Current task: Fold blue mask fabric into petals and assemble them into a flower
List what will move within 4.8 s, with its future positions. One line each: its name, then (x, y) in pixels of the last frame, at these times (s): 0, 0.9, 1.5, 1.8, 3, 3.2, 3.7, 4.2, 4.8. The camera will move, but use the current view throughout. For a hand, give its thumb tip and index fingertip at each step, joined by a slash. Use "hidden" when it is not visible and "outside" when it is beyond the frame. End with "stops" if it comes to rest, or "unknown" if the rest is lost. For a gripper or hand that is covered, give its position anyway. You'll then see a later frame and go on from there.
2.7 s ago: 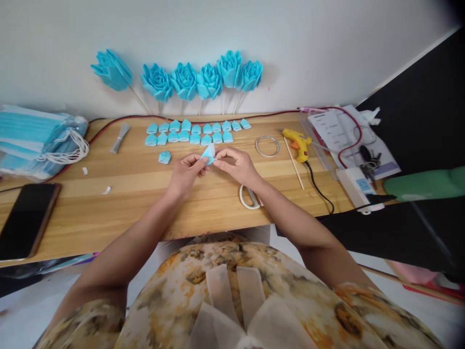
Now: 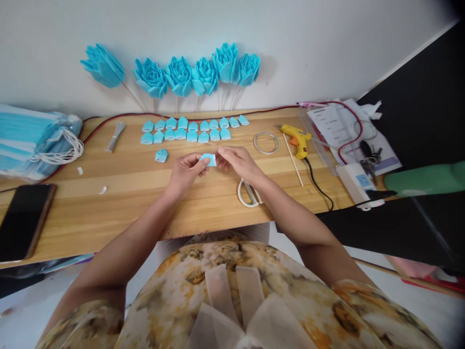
right hand: (217, 147)/(214, 160) (214, 157)/(218, 165) (213, 162)/(215, 163) (217, 160)/(211, 152) (209, 162)/(215, 164) (209, 162)/(213, 155) (212, 161)/(217, 163) stops

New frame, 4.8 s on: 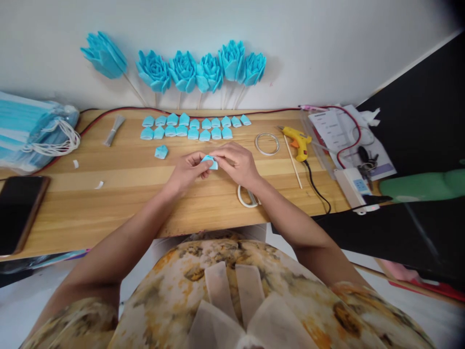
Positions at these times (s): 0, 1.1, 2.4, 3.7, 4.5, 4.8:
right hand: (215, 157)/(208, 159) (219, 147)/(218, 160) (215, 155)/(218, 162) (241, 132)/(236, 139) (245, 163)/(243, 164) (244, 165)/(241, 165)

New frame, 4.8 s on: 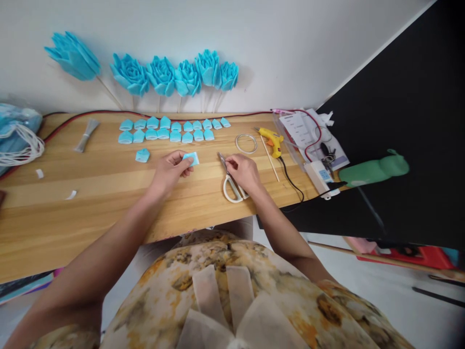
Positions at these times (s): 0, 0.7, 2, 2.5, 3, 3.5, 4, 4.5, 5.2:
blue mask fabric petal: (191, 159) (192, 161) (199, 170) (199, 171) (199, 169) (197, 167) (198, 170) (201, 167) (198, 159)
left hand: (194, 158)/(190, 163) (194, 162)/(192, 165) (206, 170)/(198, 174) (205, 171)/(198, 174) (205, 171)/(200, 171) (203, 168)/(198, 170) (205, 170)/(198, 174) (203, 166)/(200, 173) (199, 162)/(194, 166)
right hand: (227, 164)/(224, 164) (228, 160)/(226, 161) (208, 164)/(198, 166) (208, 165)/(197, 167) (205, 167)/(199, 168) (212, 164)/(197, 165) (203, 166)/(195, 158) (204, 163)/(196, 154) (205, 160)/(197, 149)

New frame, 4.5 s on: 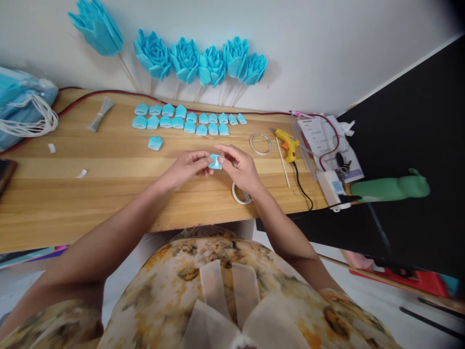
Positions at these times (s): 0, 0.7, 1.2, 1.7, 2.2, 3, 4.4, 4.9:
blue mask fabric petal: (215, 162) (213, 154) (209, 152) (211, 155) (212, 155) (218, 167) (214, 159) (213, 153)
left hand: (219, 161)/(213, 168) (215, 157)/(208, 160) (214, 157)/(208, 160) (215, 158)/(209, 162) (217, 159)/(210, 163) (222, 172)/(217, 176) (218, 164)/(213, 168) (219, 160)/(208, 165)
right hand: (219, 158)/(211, 148) (220, 156)/(214, 143) (245, 145)/(238, 134) (236, 159)/(233, 160) (240, 154)/(238, 154) (226, 167)/(219, 166) (231, 155)/(219, 142) (217, 157)/(212, 141)

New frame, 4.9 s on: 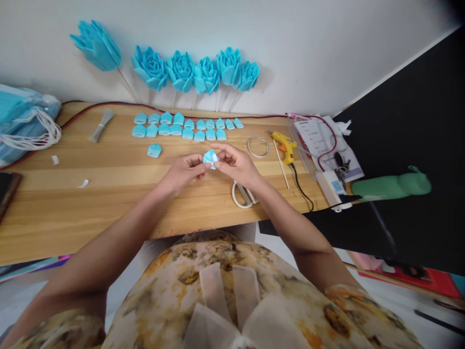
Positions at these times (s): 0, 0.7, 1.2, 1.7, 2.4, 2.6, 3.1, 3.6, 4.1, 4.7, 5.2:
blue mask fabric petal: (210, 159) (211, 158) (210, 158) (212, 159) (210, 157) (209, 157) (205, 151) (206, 150) (205, 151) (210, 159) (206, 155)
white-handled scissors: (242, 190) (242, 190) (243, 185) (255, 187) (271, 179) stops
left hand: (216, 166)/(206, 170) (213, 161)/(204, 167) (211, 163)/(203, 169) (212, 164)/(205, 170) (211, 161)/(204, 166) (211, 162)/(203, 167) (207, 156)/(201, 164) (202, 152)/(199, 160) (206, 154)/(201, 161) (213, 164)/(205, 169) (209, 160)/(200, 167)
right hand: (215, 163)/(209, 147) (221, 144)/(212, 142) (234, 181)/(228, 172) (255, 194)/(251, 182) (207, 151)/(212, 156) (208, 142)/(214, 156) (211, 147)/(211, 153) (212, 146)/(213, 153) (211, 147)/(212, 156) (210, 150)/(210, 156) (214, 145)/(214, 160)

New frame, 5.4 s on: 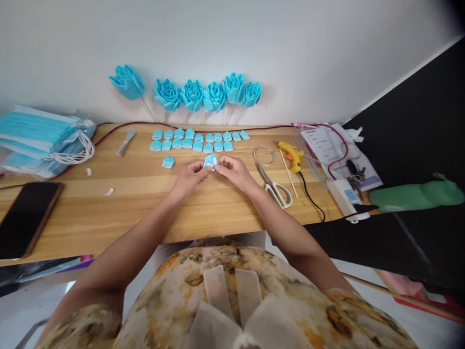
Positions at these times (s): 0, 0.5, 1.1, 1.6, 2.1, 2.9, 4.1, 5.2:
left hand: (213, 166)/(206, 174) (211, 163)/(206, 171) (210, 166)/(212, 168) (209, 168)/(213, 170) (208, 167)/(212, 170) (199, 158)/(200, 162) (209, 166)/(208, 170) (214, 166)/(206, 169)

